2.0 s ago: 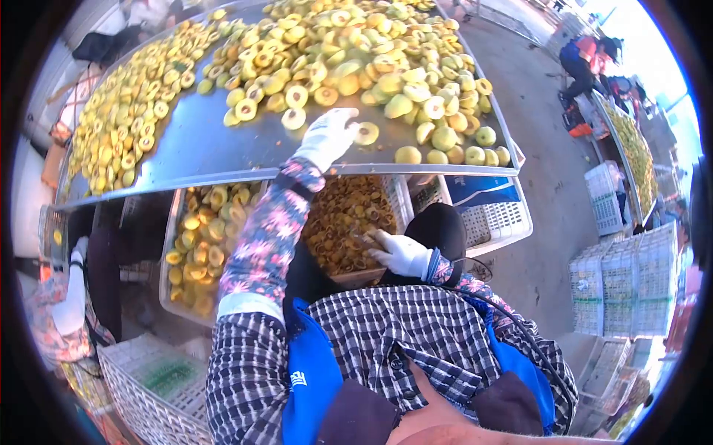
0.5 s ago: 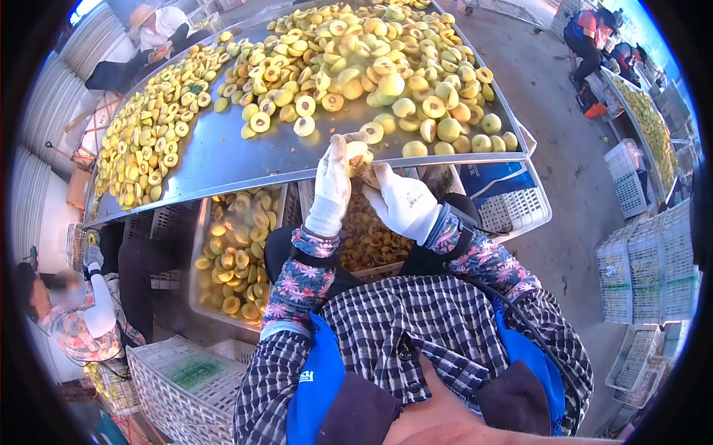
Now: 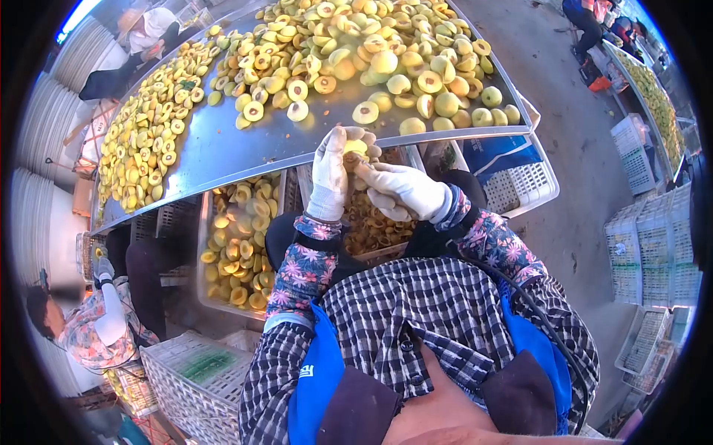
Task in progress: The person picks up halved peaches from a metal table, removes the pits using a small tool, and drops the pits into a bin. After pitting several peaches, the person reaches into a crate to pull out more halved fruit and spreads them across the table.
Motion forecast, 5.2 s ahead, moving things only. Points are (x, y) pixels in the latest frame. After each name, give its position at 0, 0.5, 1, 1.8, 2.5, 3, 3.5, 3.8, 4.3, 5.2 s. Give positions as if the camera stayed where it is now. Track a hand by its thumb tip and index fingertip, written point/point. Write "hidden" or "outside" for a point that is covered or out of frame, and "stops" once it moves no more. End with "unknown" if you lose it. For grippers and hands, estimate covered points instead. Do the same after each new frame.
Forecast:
wooden-handled pitting tool: (362, 168) (388, 219) (362, 184) (409, 191) (373, 150) (365, 160) (360, 165) (366, 165) (365, 168) (361, 182)
peach half: (354, 150) (324, 165) (299, 179) hidden hidden hidden hidden hidden hidden hidden
peach half: (380, 101) (380, 101) (380, 101) (369, 79) (353, 141) (347, 150) (345, 147) (349, 149) (357, 153) (355, 159)
left hand: (337, 129)/(360, 135) (235, 183)/(237, 181) (307, 173)/(304, 155) (377, 81)/(370, 76) (322, 132)/(343, 108) (309, 130)/(328, 135) (308, 136)/(325, 137) (315, 128)/(336, 131) (339, 129)/(352, 132) (341, 136)/(347, 142)
right hand: (368, 168)/(364, 192) (395, 231)/(397, 219) (371, 200)/(371, 181) (414, 208)/(414, 194) (378, 170)/(386, 146) (370, 179)/(377, 157) (363, 182)/(372, 163) (365, 184)/(375, 161) (366, 186)/(373, 169) (364, 181)/(359, 202)

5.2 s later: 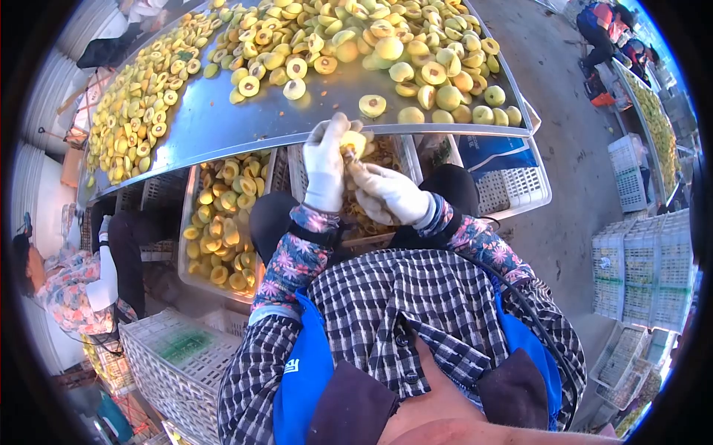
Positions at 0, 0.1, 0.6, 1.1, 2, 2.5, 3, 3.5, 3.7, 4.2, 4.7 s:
wooden-handled pitting tool: (356, 168) (364, 177) (379, 199) (386, 190) (356, 146) (360, 158) (360, 164) (358, 170) (356, 174) (375, 213) (372, 217)
peach half: (372, 106) (372, 106) (372, 106) (369, 94) (343, 129) (355, 141) (358, 145) (353, 143) (345, 141) hidden hidden
left hand: (340, 117)/(345, 125) (313, 127)/(309, 129) (341, 110)/(330, 101) (372, 97)/(367, 90) (310, 112)/(334, 104) (339, 113)/(355, 124) (337, 113)/(352, 123) (328, 113)/(348, 121) (315, 117)/(335, 123) (219, 160)/(211, 155) (327, 58)/(318, 55)
right hand: (359, 167)/(353, 189) (367, 180)/(360, 198) (383, 215)/(380, 195) (382, 207)/(380, 183) (357, 163)/(367, 143) (358, 170)/(360, 178) (362, 170)/(353, 184) (358, 185)/(355, 169) (362, 193)/(362, 177) (378, 223)/(378, 207) (372, 230)/(368, 213)

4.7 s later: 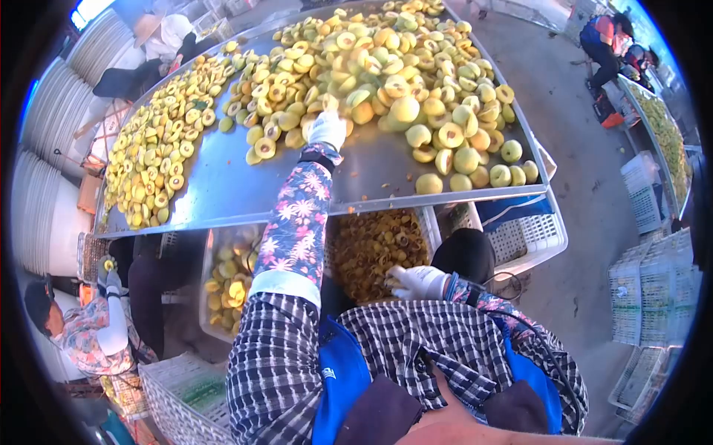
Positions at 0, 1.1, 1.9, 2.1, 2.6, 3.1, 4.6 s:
wooden-handled pitting tool: (393, 280) (369, 226) (375, 227) (375, 238) (374, 249) (381, 253) (419, 231)
peach half: (344, 126) (338, 215) (354, 224) (360, 228) (367, 236) (376, 237) hidden
peach half: (424, 154) (424, 154) (424, 154) (424, 154) (424, 154) (424, 154) (374, 175)
left hand: (345, 119)/(335, 115) (302, 203)/(330, 183) (330, 219)/(344, 189) (327, 200)/(357, 207) (346, 199)/(365, 216) (358, 201)/(378, 219) (360, 164)/(372, 155)
right hand: (394, 293)/(390, 276) (373, 243)/(378, 219) (375, 242)/(383, 227) (375, 257)/(382, 238) (375, 258)/(375, 262) (388, 254)/(383, 276) (418, 251)/(420, 226)

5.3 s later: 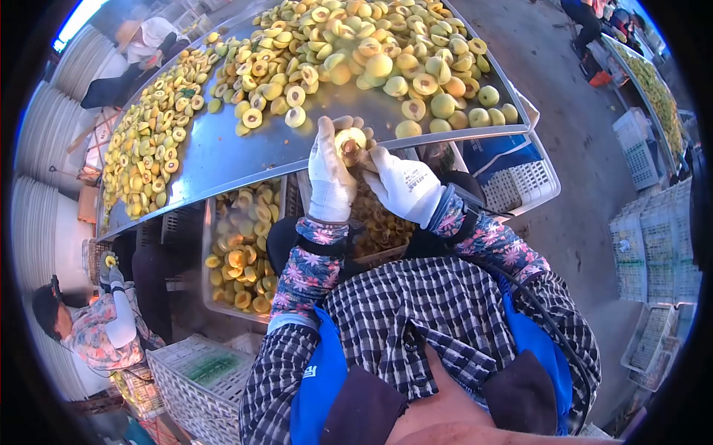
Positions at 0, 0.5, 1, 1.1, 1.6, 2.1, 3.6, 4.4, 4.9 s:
wooden-handled pitting tool: (363, 159) (366, 166) (380, 192) (377, 202) (380, 223) (385, 191) (370, 202) (388, 227) (367, 152)
peach half: (350, 145) (359, 149) (294, 176) hidden hidden hidden hidden hidden hidden
peach half: (413, 109) (413, 109) (413, 109) (413, 109) (417, 106) (351, 105) (285, 175) hidden hidden
peach half: (408, 130) (408, 130) (408, 130) (408, 130) (408, 130) (408, 130) (408, 130) (412, 129) (335, 140)
left hand: (317, 122)/(344, 124) (330, 119)/(358, 132) (290, 162)/(288, 160) (249, 181)/(252, 184) (417, 112)/(400, 102) (343, 99)/(349, 94) (273, 166)/(276, 158) (419, 119)/(406, 115) (294, 122)/(326, 118)
right hand: (367, 175)/(376, 158) (375, 168)/(367, 188) (389, 195)/(379, 216) (381, 213)/(376, 209) (390, 240)/(379, 219) (394, 208)/(391, 190) (378, 217)/(376, 222) (394, 238)/(394, 231) (372, 172)/(379, 156)

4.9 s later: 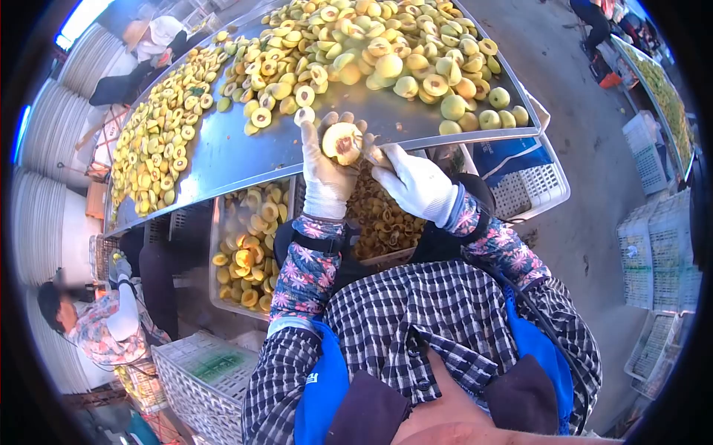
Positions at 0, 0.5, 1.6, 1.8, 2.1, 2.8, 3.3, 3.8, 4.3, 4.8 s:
wooden-handled pitting tool: (374, 155) (364, 162) (369, 165) (369, 169) (378, 173) (367, 198) (367, 216) (393, 221) (410, 215) (369, 202)
peach half: (342, 142) (348, 153) (354, 154) (356, 153) (362, 163) (356, 175) (216, 228) hidden hidden hidden
left hand: (301, 123)/(333, 119) (320, 135)/(339, 135) (325, 132)/(344, 133) (330, 133)/(348, 135) (341, 134)/(363, 141) (346, 157)/(352, 160) (202, 214)/(209, 215) (262, 217)/(250, 207) (229, 198)/(224, 197) (264, 307)/(257, 303)
right hand: (378, 176)/(386, 159) (368, 184)/(376, 166) (372, 187)/(379, 162) (370, 190)/(375, 179) (378, 192)/(384, 184) (368, 196)/(364, 215) (364, 226)/(366, 230) (382, 240)/(377, 218) (390, 238)/(395, 218) (351, 224)/(348, 210)

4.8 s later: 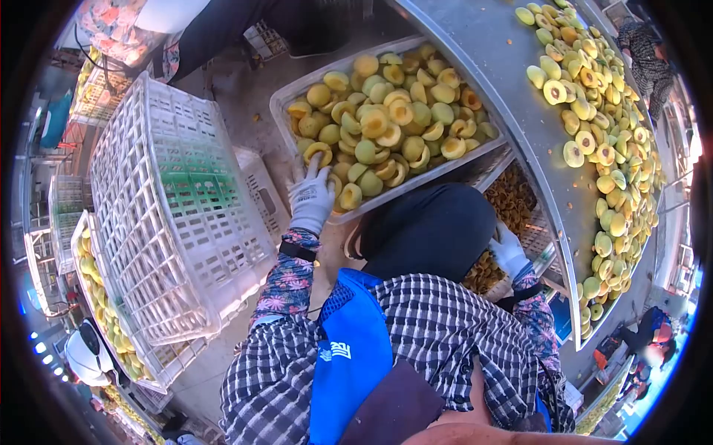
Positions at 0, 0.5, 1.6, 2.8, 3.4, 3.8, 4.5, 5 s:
wooden-handled pitting tool: (494, 230) (456, 171) (527, 101) (555, 118) stops
white crate of peach halves: (384, 125) (388, 125) (369, 100) (362, 121) (369, 111) (369, 107) (368, 100) (378, 116)
left hand: (333, 179)/(330, 165) (332, 206)/(315, 199) (375, 160)/(369, 145) (370, 189)/(374, 177) (373, 176)/(377, 169) (377, 178)/(379, 169) (306, 97)/(294, 85) (303, 60)/(299, 60)
right hand: (486, 237)/(491, 223) (459, 181)/(460, 163) (522, 100)/(529, 87) (393, 57)/(400, 48) (398, 58)/(402, 47) (376, 60)/(386, 49) (404, 107)/(406, 102) (462, 144)/(463, 130)

